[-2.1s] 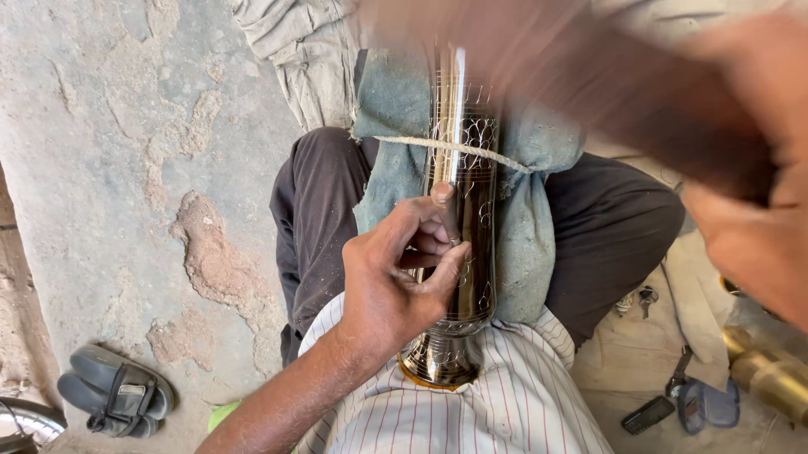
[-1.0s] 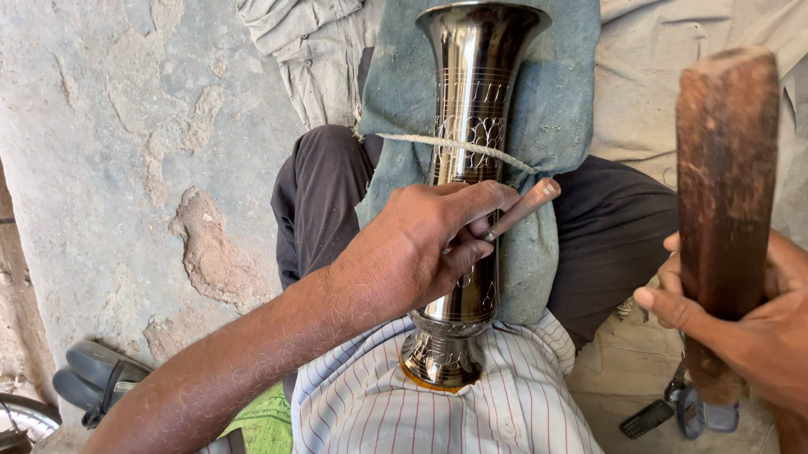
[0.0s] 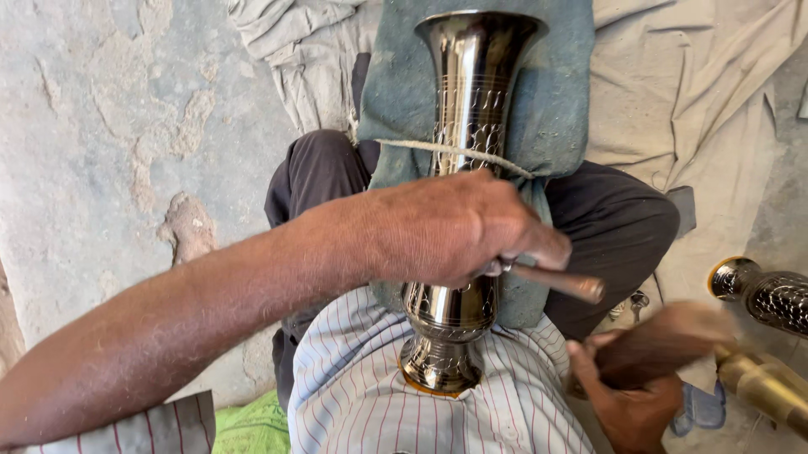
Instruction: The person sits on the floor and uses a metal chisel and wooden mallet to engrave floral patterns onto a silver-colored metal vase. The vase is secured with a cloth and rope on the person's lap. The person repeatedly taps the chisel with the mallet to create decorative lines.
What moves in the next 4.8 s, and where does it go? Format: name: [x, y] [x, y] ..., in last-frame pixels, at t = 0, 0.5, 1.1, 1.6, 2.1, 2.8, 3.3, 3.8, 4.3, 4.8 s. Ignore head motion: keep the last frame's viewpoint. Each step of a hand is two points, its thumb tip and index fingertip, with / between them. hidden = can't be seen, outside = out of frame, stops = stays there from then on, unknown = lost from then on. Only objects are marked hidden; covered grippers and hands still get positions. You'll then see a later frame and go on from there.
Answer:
metal chisel: [550, 279] [554, 276] [544, 273] [524, 224] [449, 204] [351, 197] [422, 225] [484, 206] [523, 216] [538, 264]
wooden mallet stick: [650, 349] [639, 324] [706, 367] [748, 281] [578, 127] [537, 241] [554, 249] [733, 192] [656, 214] [601, 300]
left hand: [528, 259]/[574, 261] [534, 252]/[561, 264] [531, 247]/[570, 252] [483, 239]/[514, 220] [460, 245]/[450, 203] [382, 203]/[359, 185] [442, 240]/[439, 219] [484, 253]/[482, 214] [487, 235]/[517, 209] [510, 248]/[540, 249]
right hand: [577, 349]/[601, 347] [573, 336]/[598, 329] [591, 338]/[610, 339] [673, 271]/[714, 248] [660, 162]/[629, 107] [529, 299]/[536, 263] [522, 302]/[531, 270] [637, 250]/[668, 230] [610, 276]/[634, 267] [572, 330]/[588, 324]

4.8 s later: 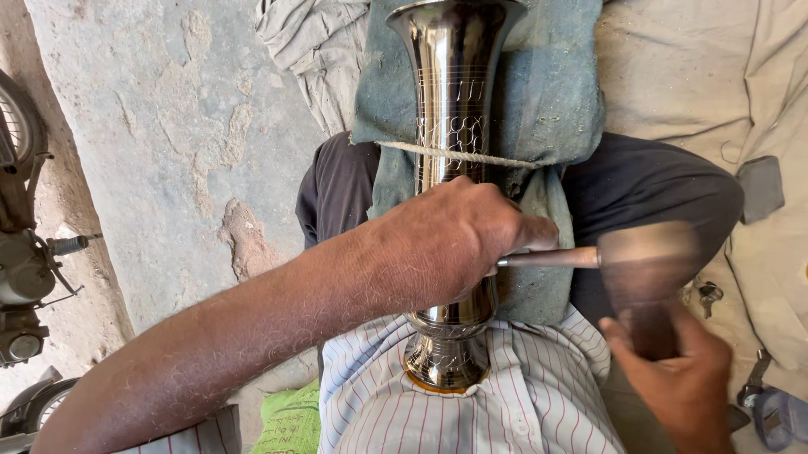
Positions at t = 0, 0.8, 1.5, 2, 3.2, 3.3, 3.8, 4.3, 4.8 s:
metal chisel: [547, 259] [552, 230] [550, 243] [524, 215] [427, 214] [428, 217] [443, 231] [497, 216] [532, 249]
wooden mallet stick: [648, 293] [734, 321] [676, 273] [698, 198] [591, 5] [536, 159] [520, 182] [636, 182] [651, 268]
left hand: [515, 242]/[551, 242] [509, 222]/[555, 210] [504, 224]/[567, 213] [486, 244]/[524, 199] [456, 242]/[425, 229] [455, 243]/[424, 231] [464, 253]/[440, 220] [474, 261]/[480, 223] [490, 266]/[532, 233]
right hand: [613, 326]/[632, 320] [628, 324]/[663, 305] [608, 312]/[628, 289] [670, 275]/[688, 241] [647, 133]/[612, 61] [691, 174]/[626, 103] [661, 212]/[618, 145] [695, 230]/[695, 186] [646, 305]/[666, 293]

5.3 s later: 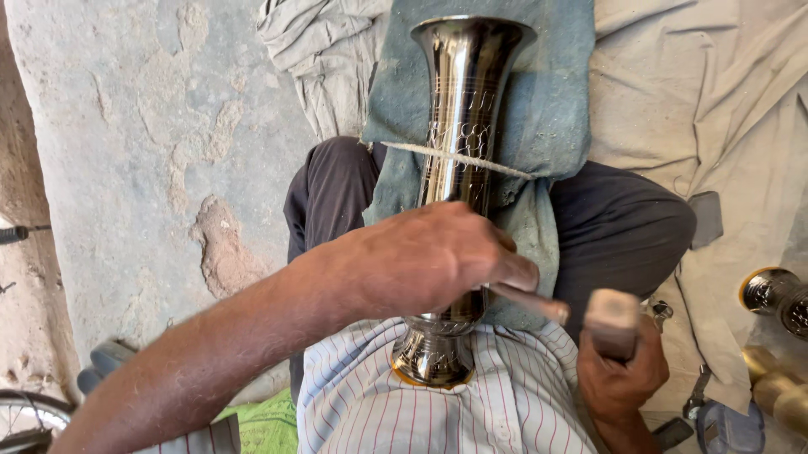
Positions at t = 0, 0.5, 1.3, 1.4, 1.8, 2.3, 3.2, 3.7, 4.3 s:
metal chisel: [526, 299] [490, 198] [443, 218] [433, 218] [414, 234] [425, 251] [480, 223] [523, 253] [527, 309]
wooden mallet stick: [612, 328] [747, 202] [550, 147] [586, 65] [498, 72] [424, 206] [589, 167] [699, 266] [608, 340]
left hand: [506, 262]/[531, 277] [466, 248]/[480, 206] [453, 257]/[440, 217] [452, 258]/[431, 226] [445, 256]/[415, 243] [449, 266]/[421, 241] [475, 268]/[477, 225] [480, 276]/[511, 247] [507, 281]/[543, 291]
right hand: [592, 329]/[614, 318] [658, 262]/[685, 246] [646, 197]/[621, 144] [639, 174]/[623, 123] [570, 144]/[553, 68] [586, 229]/[510, 112] [655, 224]/[642, 170] [624, 306]/[644, 286] [596, 328]/[614, 325]

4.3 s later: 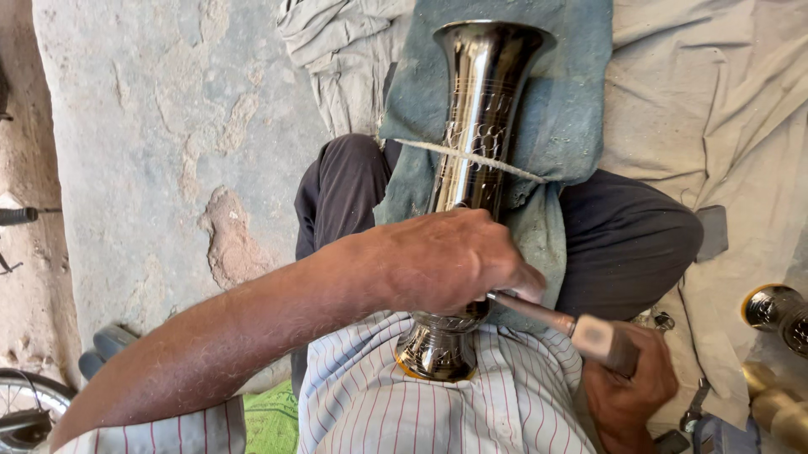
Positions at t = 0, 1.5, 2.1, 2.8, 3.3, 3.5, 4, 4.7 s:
metal chisel: [533, 310] [445, 229] [548, 283] [541, 315] [474, 242] [452, 244] [461, 249] [520, 257]
wooden mallet stick: [609, 347] [689, 69] [677, 276] [660, 375] [691, 324] [720, 316] [581, 187] [739, 285]
left hand: [514, 282]/[549, 293] [463, 268]/[447, 232] [501, 265]/[554, 267] [530, 294]/[549, 303] [472, 271]/[472, 247] [467, 278]/[449, 256] [472, 282]/[462, 242] [478, 289]/[509, 256]
right hand: [597, 335]/[616, 332] [575, 152]/[579, 82] [612, 309]/[635, 295] [585, 347]/[608, 345] [632, 319]/[665, 313] [660, 299]/[709, 268] [651, 231]/[640, 185] [662, 293]/[695, 260]

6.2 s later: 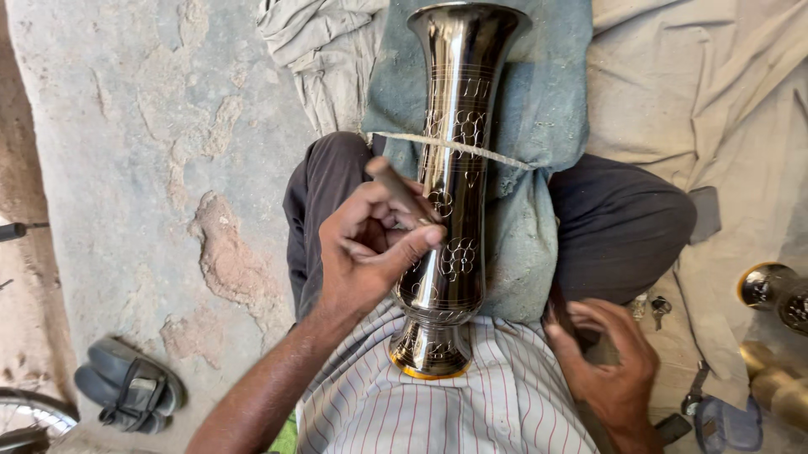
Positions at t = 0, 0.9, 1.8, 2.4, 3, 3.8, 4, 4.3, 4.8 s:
metal chisel: [401, 192] [455, 230] [545, 305] [532, 291] [488, 231] [440, 237] [461, 234] [504, 243] [525, 296]
wooden mallet stick: [574, 325] [566, 303] [670, 361] [638, 324] [734, 344] [561, 175] [634, 98] [676, 239] [631, 325]
left hand: [433, 234]/[419, 188] [451, 257]/[461, 227] [512, 287]/[563, 295] [500, 266]/[539, 270] [467, 262]/[491, 230] [460, 275]/[442, 245] [463, 278]/[461, 224] [471, 279]/[495, 240] [472, 291]/[530, 281]
right hand: [551, 329]/[576, 296] [554, 323]/[576, 280] [585, 355]/[614, 355] [604, 353]/[628, 341] [668, 355]/[696, 334] [681, 202]/[642, 162] [679, 193]/[651, 151] [703, 289]/[701, 252] [621, 353]/[639, 338]

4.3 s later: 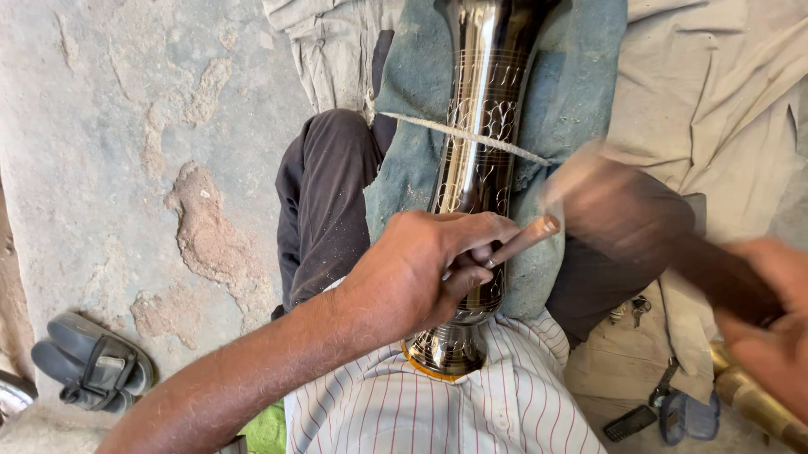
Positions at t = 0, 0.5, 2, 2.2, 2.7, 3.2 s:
metal chisel: [521, 242] [538, 297] [467, 218] [475, 228] [537, 263] [427, 217]
wooden mallet stick: [675, 246] [621, 325] [804, 129] [647, 202] [735, 281] [707, 261]
left hand: [483, 276]/[513, 238] [482, 288]/[545, 283] [476, 264]/[470, 211] [476, 270]/[481, 210] [496, 277]/[536, 253] [448, 260]/[432, 237]
right hand: [696, 295]/[699, 260] [608, 352]/[628, 339] [735, 182]/[752, 153] [715, 221]/[709, 192] [682, 325]/[697, 299] [627, 312]/[650, 285]

